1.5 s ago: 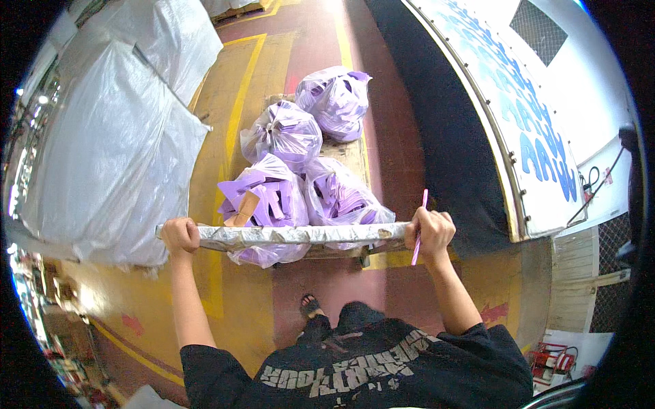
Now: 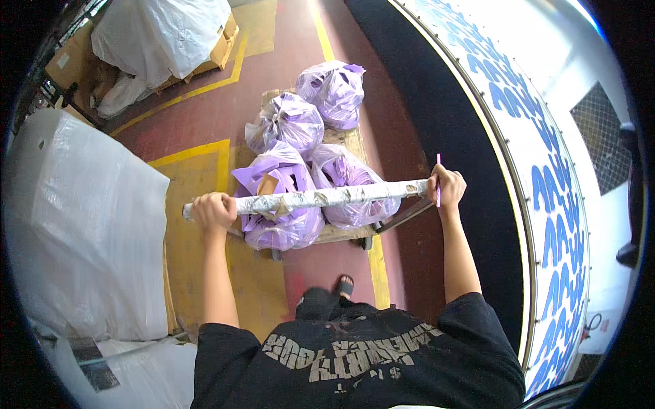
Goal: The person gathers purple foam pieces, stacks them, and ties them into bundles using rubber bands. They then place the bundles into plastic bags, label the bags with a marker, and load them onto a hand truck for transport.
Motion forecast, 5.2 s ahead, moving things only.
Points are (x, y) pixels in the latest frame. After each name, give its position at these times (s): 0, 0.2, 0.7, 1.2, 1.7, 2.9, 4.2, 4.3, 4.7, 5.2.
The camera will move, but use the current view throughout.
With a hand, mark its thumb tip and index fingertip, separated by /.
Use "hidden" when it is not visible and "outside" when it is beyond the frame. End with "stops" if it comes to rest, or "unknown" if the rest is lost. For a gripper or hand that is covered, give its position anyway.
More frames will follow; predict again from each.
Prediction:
wooden platform hand truck: (315, 184) (313, 167) (309, 91) (302, 42) (301, 20) outside outside outside stops
pink marker pen: (438, 180) (430, 155) (229, 190) (250, 55) (265, 7) outside outside stops
plastic bag of purple foam: (332, 94) (324, 83) (320, 32) (308, 3) outside outside outside stops
plastic bag of purple foam: (287, 123) (285, 112) (289, 62) (286, 27) (289, 11) outside outside stops
plastic bag of purple foam: (350, 186) (346, 166) (336, 92) (320, 40) (317, 17) outside outside stops
bag of purple foam with brown tag: (277, 197) (278, 177) (281, 106) (280, 52) (284, 27) outside outside outside stops
left hand: (225, 202)/(222, 206) (231, 170)/(228, 176) (246, 76)/(241, 83) (256, 27)/(252, 32) (268, 6)/(264, 9) outside outside outside outside outside
right hand: (432, 179)/(436, 182) (423, 147)/(426, 149) (238, 192)/(229, 195) (250, 46)/(238, 54) (267, 3)/(266, 10) outside outside stops

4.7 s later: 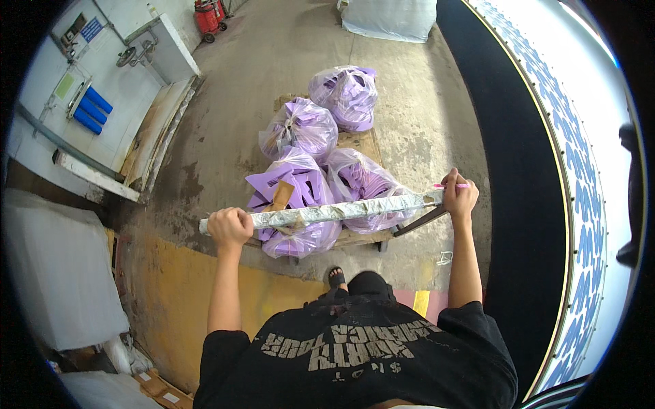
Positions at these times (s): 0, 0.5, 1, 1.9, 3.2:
wooden platform hand truck: (325, 188) (310, 80) (293, 37) (274, 11) (283, 7)
pink marker pen: (452, 186) (405, 73) (358, 21) (269, 6) outside
plastic bag of purple foam: (344, 97) (321, 16) outside outside (297, 0)
plastic bag of purple foam: (300, 129) (291, 51) (282, 21) (265, 5) (266, 6)
plastic bag of purple foam: (364, 188) (340, 77) (314, 31) (283, 13) (278, 9)
bag of purple foam with brown tag: (293, 203) (281, 90) (272, 43) (248, 24) (253, 11)
left hand: (242, 213)/(239, 216) (234, 106)/(229, 113) (231, 54)/(228, 59) (223, 40)/(217, 40) outside
right hand: (452, 167)/(445, 182) (402, 60)/(401, 76) (356, 14)/(357, 25) (262, 4)/(265, 9) outside/(322, 0)

